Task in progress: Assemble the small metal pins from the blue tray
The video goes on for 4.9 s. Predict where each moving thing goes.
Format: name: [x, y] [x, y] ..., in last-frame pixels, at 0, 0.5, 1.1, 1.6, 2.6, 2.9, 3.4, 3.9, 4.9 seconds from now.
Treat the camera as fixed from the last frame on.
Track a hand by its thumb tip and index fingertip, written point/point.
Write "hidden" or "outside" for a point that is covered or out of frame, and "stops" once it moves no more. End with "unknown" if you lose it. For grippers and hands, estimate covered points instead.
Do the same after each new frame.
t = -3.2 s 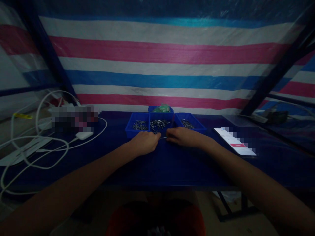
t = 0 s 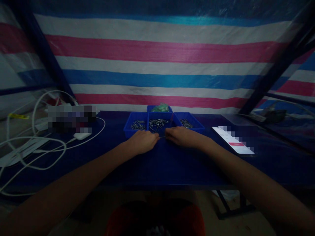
left hand: [159, 139]/[154, 140] [160, 140]/[157, 141] [161, 139]/[163, 139] [160, 141]/[160, 139] [158, 140]/[156, 141] stops
right hand: [168, 137]/[167, 138] [167, 137]/[168, 139] [164, 140]/[164, 141] [164, 142]/[161, 142] [166, 139]/[166, 141] [166, 140]/[166, 142] [167, 139]/[167, 141] [168, 140]/[168, 142] [169, 141]/[168, 140]

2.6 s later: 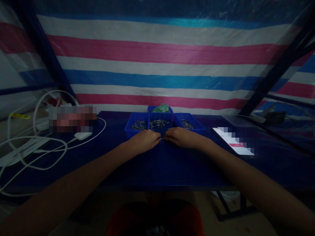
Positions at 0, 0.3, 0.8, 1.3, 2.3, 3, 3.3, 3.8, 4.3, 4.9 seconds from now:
left hand: [159, 141]/[157, 142] [159, 141]/[158, 141] [159, 141]/[156, 141] [157, 141]/[156, 141] [159, 140]/[157, 140] [160, 139]/[157, 141] [160, 140]/[156, 141] [160, 141]/[157, 141] [163, 139]/[164, 139] [161, 142]/[158, 141]

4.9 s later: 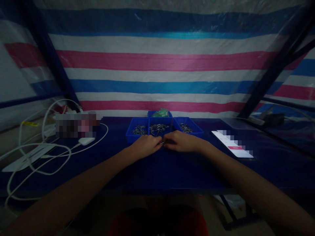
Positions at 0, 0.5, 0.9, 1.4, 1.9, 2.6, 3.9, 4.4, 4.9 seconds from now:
right hand: [166, 146]/[166, 146] [168, 144]/[167, 144] [168, 146]/[166, 144] [168, 145]/[166, 144] [167, 145]/[167, 145] [167, 146]/[168, 145] [173, 141]/[168, 143] [184, 119]/[181, 114] [166, 143]/[162, 141]

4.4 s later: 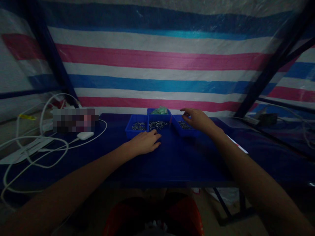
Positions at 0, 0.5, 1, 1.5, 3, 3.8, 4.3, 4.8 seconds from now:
left hand: [160, 144]/[160, 138] [159, 143]/[158, 142] [160, 142]/[158, 141] [157, 141]/[153, 140] [159, 144]/[158, 142] stops
right hand: [183, 116]/[180, 111] [165, 139]/[161, 137] [165, 139]/[164, 140] [166, 140]/[165, 141] [166, 141]/[165, 141] [165, 138]/[165, 139] [165, 137]/[162, 138] [166, 136]/[165, 137]

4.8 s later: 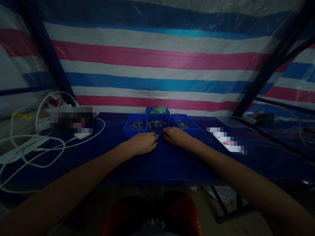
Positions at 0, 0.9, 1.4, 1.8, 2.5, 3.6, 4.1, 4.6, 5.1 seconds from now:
right hand: [164, 136]/[164, 136] [166, 134]/[166, 134] [165, 132]/[164, 132] [164, 133]/[163, 133] [165, 132]/[165, 133] [165, 143]/[165, 144] [165, 143]/[165, 144] [164, 143]/[164, 142] [164, 140]/[162, 142]

